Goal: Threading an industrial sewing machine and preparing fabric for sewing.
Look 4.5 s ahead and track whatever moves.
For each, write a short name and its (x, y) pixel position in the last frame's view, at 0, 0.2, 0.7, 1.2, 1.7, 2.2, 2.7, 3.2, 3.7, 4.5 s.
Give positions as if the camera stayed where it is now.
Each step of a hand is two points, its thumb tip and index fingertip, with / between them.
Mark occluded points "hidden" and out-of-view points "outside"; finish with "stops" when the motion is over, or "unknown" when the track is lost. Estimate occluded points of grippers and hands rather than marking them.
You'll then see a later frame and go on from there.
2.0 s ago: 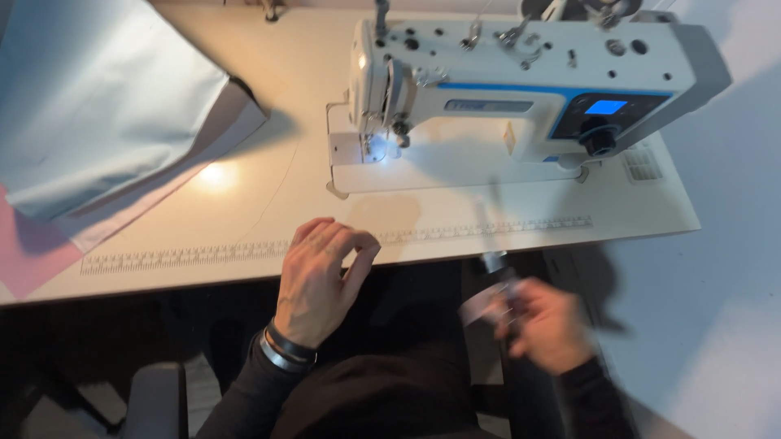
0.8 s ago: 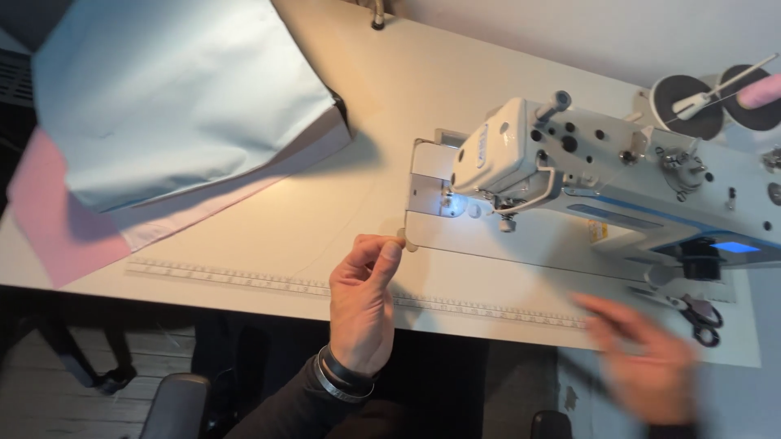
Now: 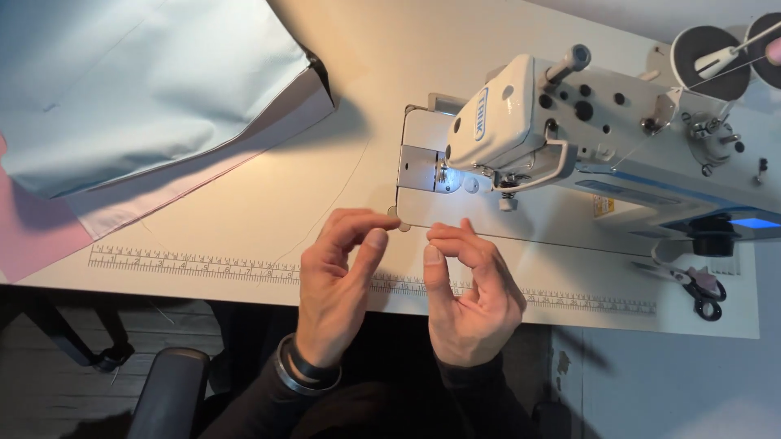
thin pink sewing thread: (415, 227) (425, 242) (421, 247) (431, 243) (455, 177) (449, 160) stops
left hand: (383, 234)/(395, 224) (408, 246)/(418, 231) (415, 249)/(411, 244) (421, 235)/(419, 237) (428, 145)/(433, 145) (431, 145)/(436, 138) (426, 145)/(431, 139) (427, 146)/(433, 139) (430, 154)/(433, 141) (430, 153)/(430, 152)
right hand: (429, 245)/(436, 242) (426, 247)/(439, 246) (417, 252)/(431, 246) (440, 244)/(449, 244) (469, 188)/(469, 192) (457, 173)/(463, 174) (454, 171)/(460, 174) (456, 172)/(463, 176) (453, 169)/(461, 173) (450, 165)/(456, 168)

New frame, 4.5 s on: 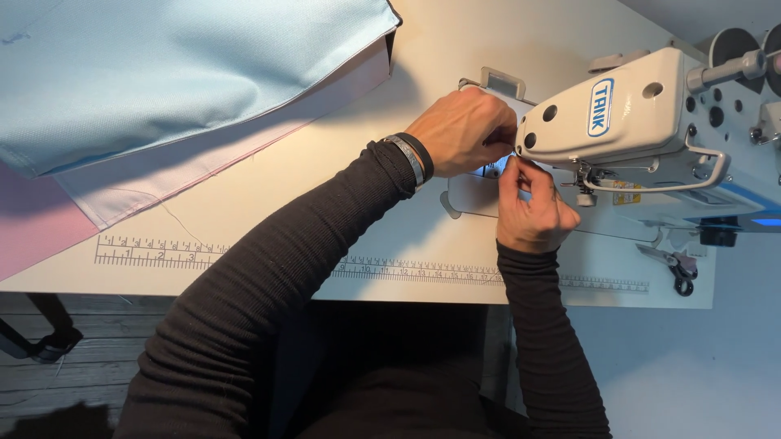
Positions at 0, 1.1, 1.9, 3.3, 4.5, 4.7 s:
thin pink sewing thread: (511, 155) (506, 180) (525, 232) (484, 215) (481, 181) (502, 169)
left hand: (500, 146)/(498, 145) (495, 190)/(498, 167) (519, 234)/(515, 220) (499, 211)/(497, 214) (483, 171)/(476, 172) (496, 173)/(489, 174)
right hand: (513, 159)/(521, 164) (582, 258)/(598, 250) (528, 242)/(550, 234) (457, 248)/(470, 220) (478, 247)/(484, 223) (485, 257)/(490, 231)

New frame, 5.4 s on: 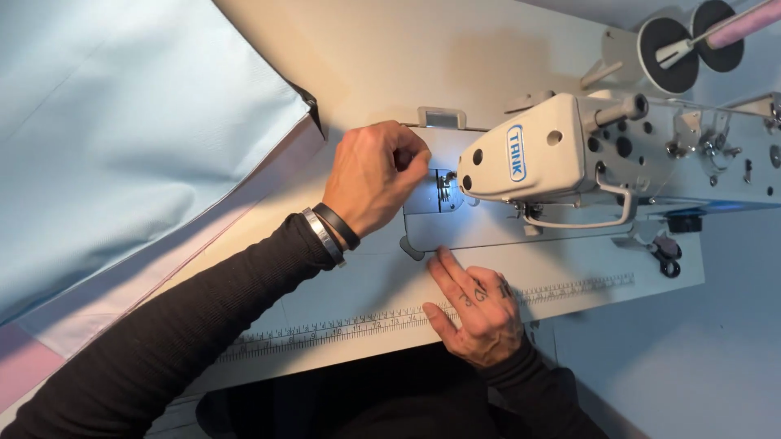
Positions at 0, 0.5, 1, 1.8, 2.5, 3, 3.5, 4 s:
thin pink sewing thread: (430, 165) (423, 225) (437, 213) (444, 211) (440, 216) (426, 198) (438, 182) (432, 176)
left hand: (421, 161)/(416, 161) (421, 212)/(420, 216) (425, 203)/(430, 210) (429, 215)/(420, 213) (430, 217)/(419, 214) (418, 206)/(415, 205) (425, 194)/(419, 201) (426, 186)/(414, 194)
right hand: (429, 301)/(435, 261) (416, 238)/(423, 227) (419, 216)/(429, 213) (456, 225)/(471, 210) (444, 220)/(452, 216) (468, 212)/(477, 206) (461, 219)/(450, 188) (457, 224)/(452, 189)

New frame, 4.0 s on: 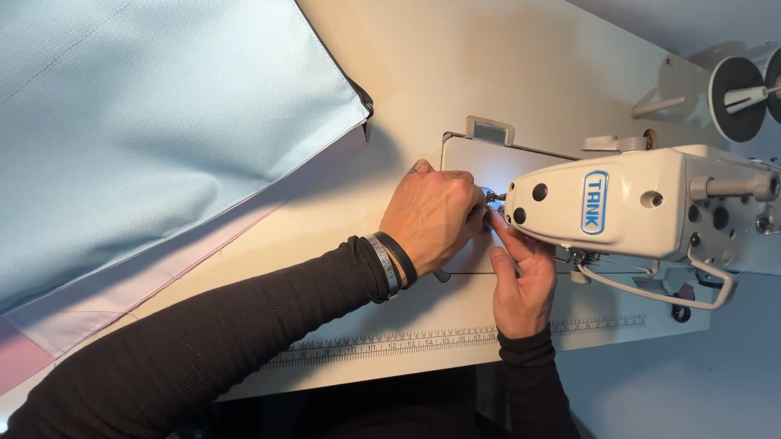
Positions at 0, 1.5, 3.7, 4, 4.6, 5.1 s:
thin pink sewing thread: (487, 204) (492, 209) hidden (498, 269) (489, 220) (480, 215)

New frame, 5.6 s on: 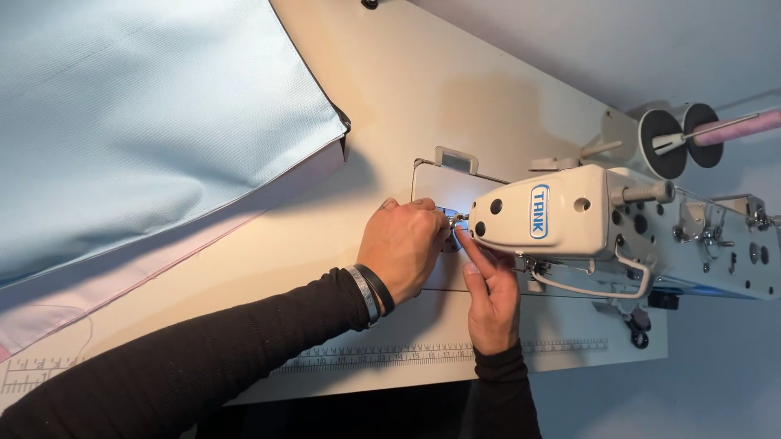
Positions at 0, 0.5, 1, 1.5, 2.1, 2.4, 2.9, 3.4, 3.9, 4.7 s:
left hand: (441, 230)/(434, 243) (431, 237)/(430, 241) (429, 238)/(426, 240) (431, 239)/(427, 240) (433, 240)/(425, 241) (434, 238)/(427, 238) (433, 238)/(425, 238) (423, 241)/(424, 241) stops

